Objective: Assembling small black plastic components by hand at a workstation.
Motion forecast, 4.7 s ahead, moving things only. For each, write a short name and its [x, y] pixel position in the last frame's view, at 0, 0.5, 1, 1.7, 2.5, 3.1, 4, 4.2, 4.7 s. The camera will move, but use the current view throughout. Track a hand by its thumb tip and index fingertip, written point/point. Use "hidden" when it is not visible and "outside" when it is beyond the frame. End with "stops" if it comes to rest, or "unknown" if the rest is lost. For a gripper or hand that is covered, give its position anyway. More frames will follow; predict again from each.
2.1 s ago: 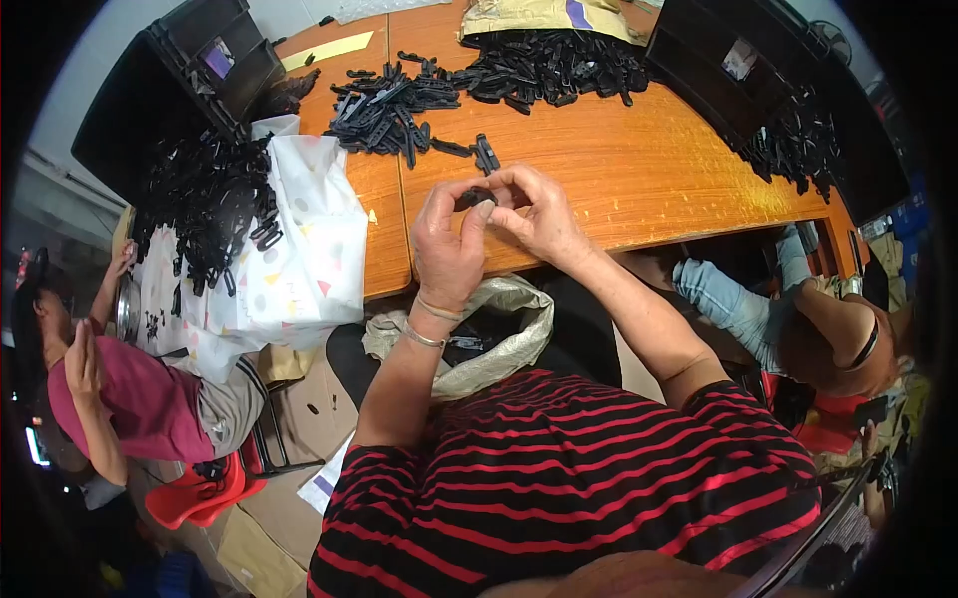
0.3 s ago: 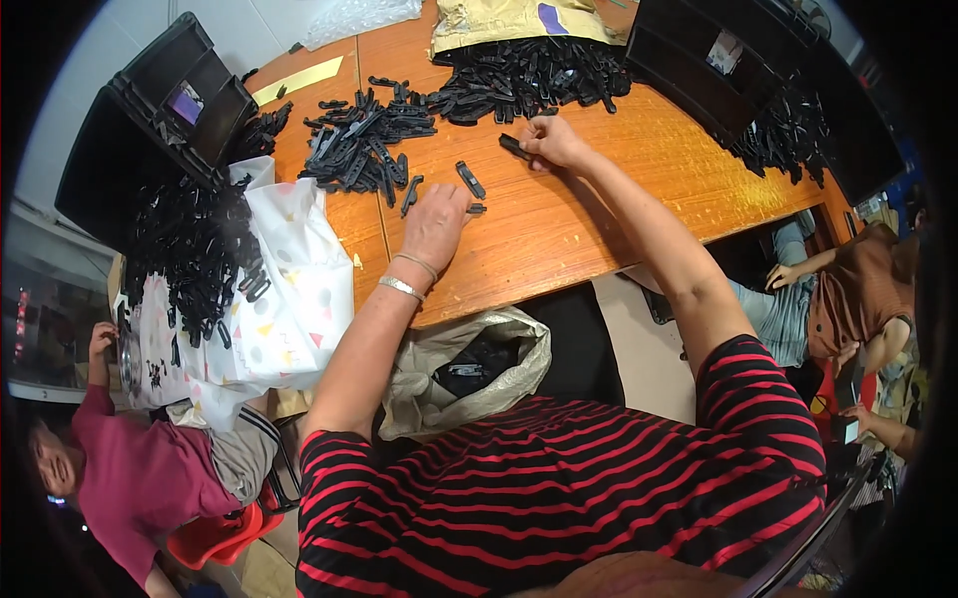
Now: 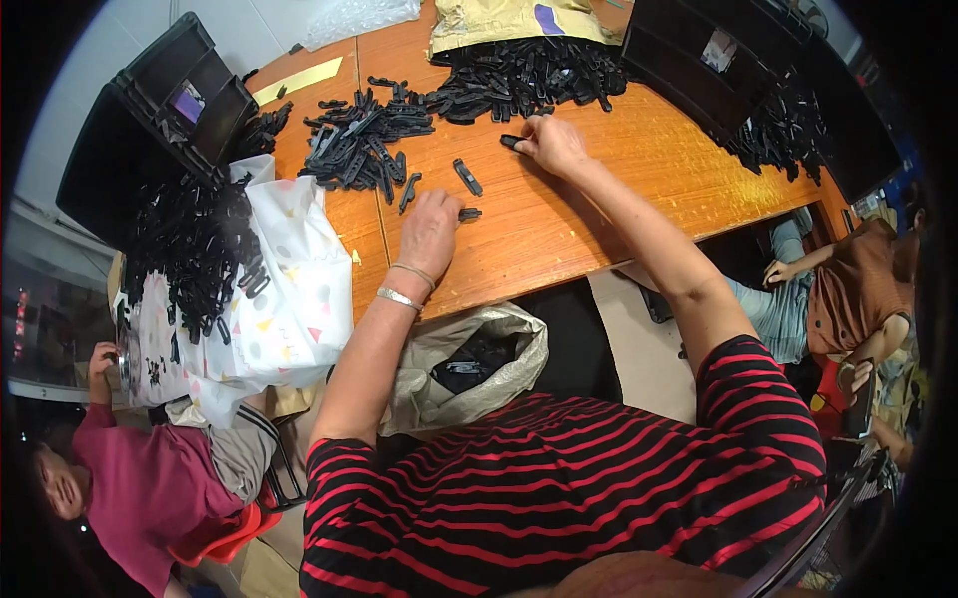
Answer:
dark plastic strip: [469, 214] [443, 200] [446, 206] [448, 217] [440, 234] hidden hidden hidden hidden
black plastic clip cover: [512, 142] [514, 138] [466, 204] [460, 212] [443, 232] hidden hidden hidden hidden
dark plastic strip: [409, 190] [409, 190] [409, 190] [409, 190] [409, 190] [409, 186] [451, 215] [448, 221] [451, 225]
black plastic clip cover: hidden hidden [511, 144] [511, 144] [511, 144] [511, 144] [468, 196] [475, 213] [475, 218]
left hand: [453, 216]/[457, 206] [448, 204]/[444, 189] [459, 215]/[452, 197] [465, 226]/[455, 204] [455, 239]/[446, 222] [410, 200]/[401, 182] [451, 222]/[444, 205] [458, 223]/[452, 204] [457, 233]/[450, 210]
right hand: [523, 143]/[529, 133] [514, 146]/[520, 137] [474, 216]/[473, 197] [475, 225]/[471, 205] [455, 248]/[456, 221] [485, 353]/[486, 327] [478, 201]/[471, 183] [482, 224]/[471, 201] [476, 226]/[473, 203]

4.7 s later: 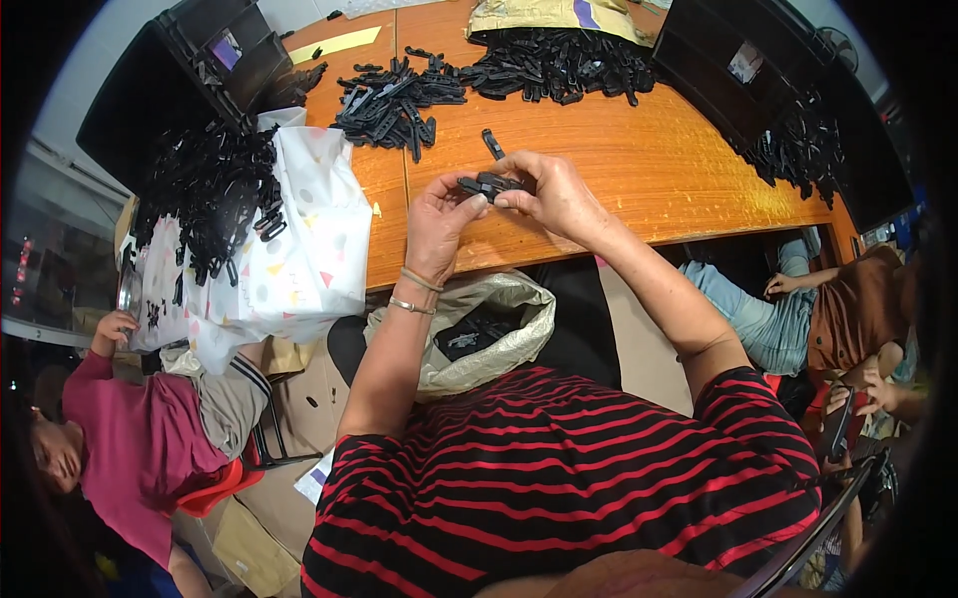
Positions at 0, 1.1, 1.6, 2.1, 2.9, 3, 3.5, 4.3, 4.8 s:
dark plastic strip: [476, 187] [469, 188] [454, 199] hidden hidden hidden hidden hidden hidden
black plastic clip cover: [500, 182] [476, 185] [458, 196] hidden hidden hidden hidden hidden hidden
dark plastic strip: [493, 145] [493, 145] [493, 145] [493, 145] [475, 168] [481, 164] [483, 152] [477, 176] [476, 176]
black plastic clip cover: hidden hidden hidden hidden [483, 111] [482, 118] [498, 151] [493, 174] [480, 174]
left hand: [481, 196]/[476, 175] [481, 196]/[465, 172] [471, 205]/[461, 186] [474, 170]/[482, 154] [475, 185]/[464, 175] [475, 185]/[464, 176] [476, 165]/[470, 165] [491, 186]/[482, 171] [494, 184]/[484, 160]
right hand: [499, 191]/[499, 170] [484, 201]/[487, 171] [466, 217]/[469, 193] [483, 316]/[487, 290] [494, 108]/[496, 104] [490, 122]/[497, 113] [491, 165]/[507, 157] [501, 183]/[502, 172] [495, 190]/[503, 171]

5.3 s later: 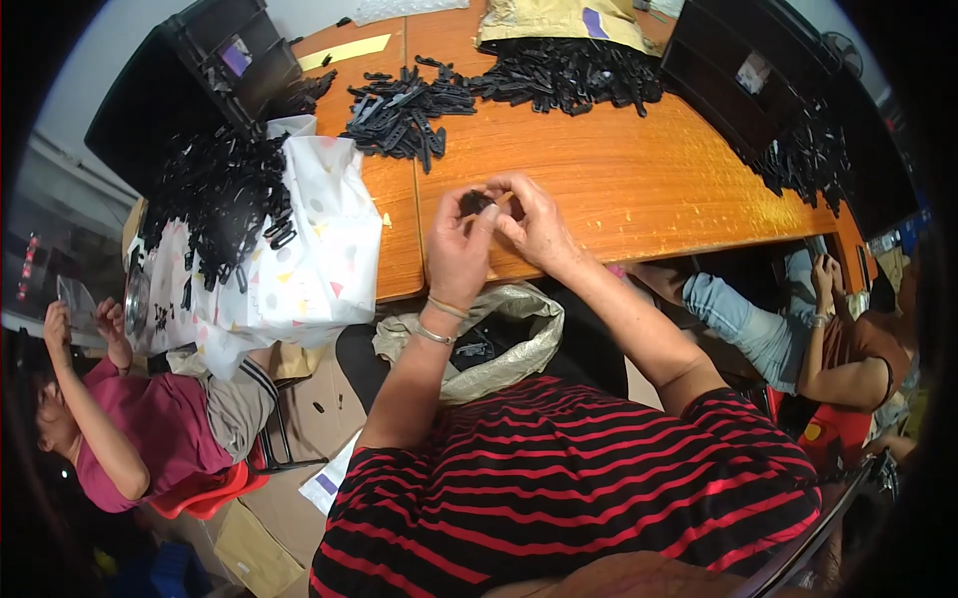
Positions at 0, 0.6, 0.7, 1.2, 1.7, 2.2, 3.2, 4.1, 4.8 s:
dark plastic strip: [440, 142] [440, 142] [445, 141] [468, 159] [482, 176] [487, 186] [484, 189] [485, 189] [475, 187]
black plastic clip cover: hidden hidden hidden hidden hidden [531, 143] [516, 166] [517, 167] [490, 184]
left hand: [493, 207]/[488, 198] [439, 162]/[420, 136] [442, 160]/[433, 136] [458, 173]/[457, 161] [471, 187]/[466, 183] [476, 197]/[473, 180] [472, 195]/[469, 182] stops
right hand: [490, 215]/[491, 185] [488, 331]/[492, 308] [491, 331]/[492, 310] [541, 123]/[543, 121] [535, 117]/[530, 109] [545, 144]/[548, 138] [522, 165]/[523, 154] [522, 170]/[522, 160] [493, 190]/[491, 178]

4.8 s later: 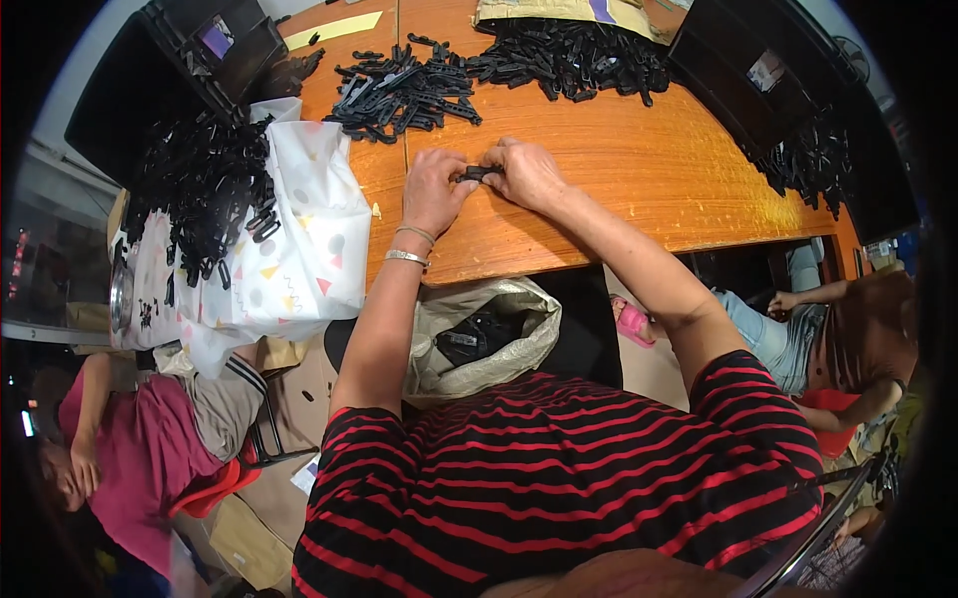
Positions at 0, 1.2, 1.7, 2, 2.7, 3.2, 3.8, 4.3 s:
dark plastic strip: [472, 175] [483, 194] [463, 241] hidden hidden hidden hidden hidden
black plastic clip cover: [486, 170] [495, 191] [473, 241] hidden hidden hidden hidden hidden
bunch of dark plastic strips: [445, 93] [445, 93] [445, 93] [445, 93] [435, 89] [417, 126] stops
bunch of black plastic clip covers: hidden hidden hidden hidden [513, 69] [509, 61] [529, 129] [534, 132]
dark plastic strip: hidden hidden hidden hidden hidden [469, 141] [469, 141] [472, 161]
black plastic clip cover: hidden hidden hidden hidden hidden hidden [518, 152] [521, 181]
left hand: [469, 184]/[462, 171] [487, 204]/[472, 174] [470, 235]/[468, 223] [494, 203]/[492, 195] [649, 290]/[665, 255] [621, 264]/[678, 218] [464, 170]/[469, 151] [460, 157]/[463, 147]
right hand: [489, 177]/[488, 164] [487, 208]/[494, 184] [480, 265]/[493, 245] [496, 330]/[494, 307] [438, 96]/[443, 86] [463, 82]/[471, 80] [511, 121]/[514, 116] [531, 169]/[534, 161]

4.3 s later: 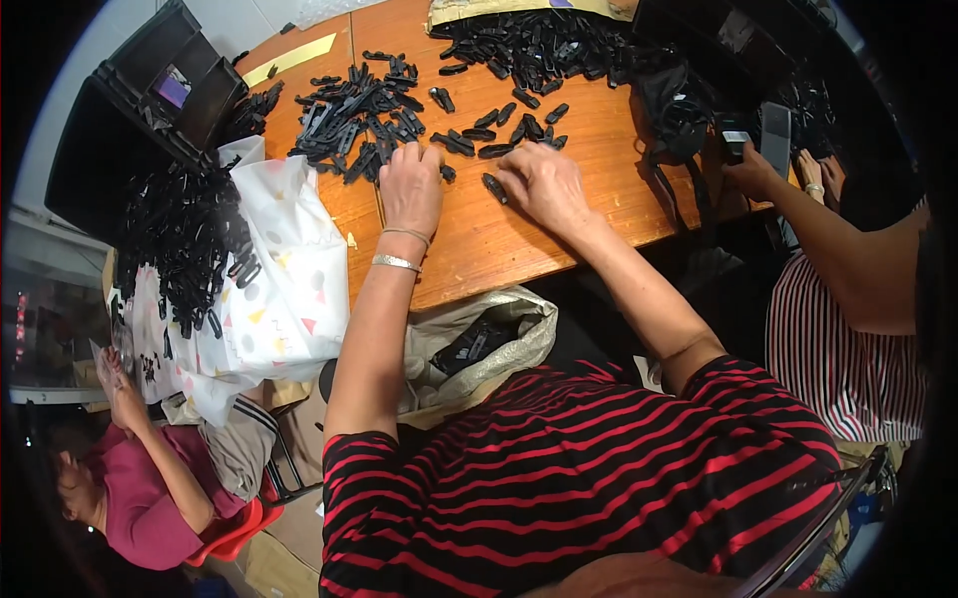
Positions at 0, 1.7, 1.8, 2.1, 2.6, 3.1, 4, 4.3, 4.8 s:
dark plastic strip: [445, 172] [449, 213] [449, 214] [453, 217] [448, 264] [449, 263] hidden hidden hidden
black plastic clip cover: [495, 187] [464, 208] [464, 208] [462, 216] [455, 261] [453, 260] hidden hidden hidden
dark plastic strip: hidden [409, 192] [409, 192] [409, 192] [409, 192] [409, 192] [413, 181] [414, 187] [441, 217]
black plastic clip cover: hidden hidden hidden [528, 169] [528, 169] [528, 169] [512, 166] [517, 196] [459, 185]
left hand: [432, 170]/[433, 160] [461, 215]/[455, 192] [461, 215]/[456, 192] [465, 227]/[458, 201] [464, 262]/[455, 245] [457, 264]/[452, 242] [420, 186]/[407, 179] [410, 193]/[405, 178] [438, 223]/[433, 206]
right hand: [506, 171]/[508, 162] [477, 214]/[472, 195] [476, 216]/[472, 197] [477, 222]/[469, 203] [463, 272]/[471, 251] [466, 276]/[462, 243] [521, 186]/[523, 171] [518, 206]/[520, 189] [454, 194]/[455, 181]

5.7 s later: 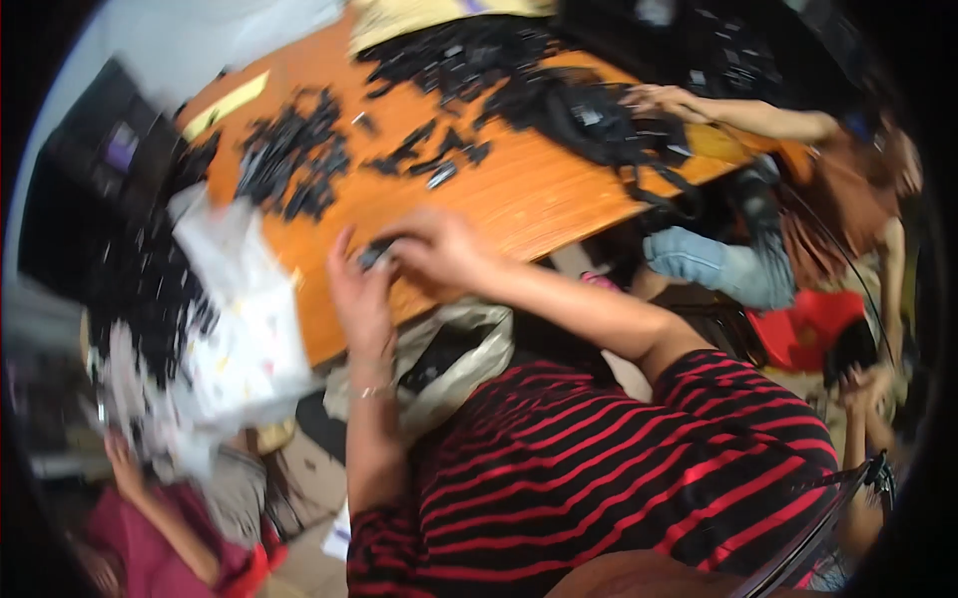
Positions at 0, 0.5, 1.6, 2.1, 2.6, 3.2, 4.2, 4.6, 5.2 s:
dark plastic strip: [371, 256] [365, 262] [362, 272] [370, 292] hidden hidden hidden hidden hidden
black plastic clip cover: [383, 244] [376, 238] [369, 265] [375, 287] hidden hidden hidden hidden hidden
black plastic clip cover: [440, 176] [440, 176] [440, 176] [440, 176] [441, 171] [434, 183] [410, 221] [412, 220] [382, 232]
dark plastic strip: hidden hidden hidden hidden hidden [327, 211] [369, 233] [368, 230] [366, 238]
left hand: [385, 258]/[353, 226] [373, 259]/[357, 242] [390, 268]/[361, 243] [387, 282]/[379, 268] [376, 291]/[373, 278] [333, 221]/[321, 207] [361, 235]/[359, 231] [366, 241]/[358, 231] [379, 244]/[366, 226]
right hand: [394, 247]/[382, 234] [400, 239]/[390, 223] [396, 268]/[390, 243] [398, 300]/[398, 273] [460, 172]/[454, 157] [450, 183]/[448, 166] [419, 225]/[422, 209] [421, 229]/[422, 212] [393, 240]/[391, 226]

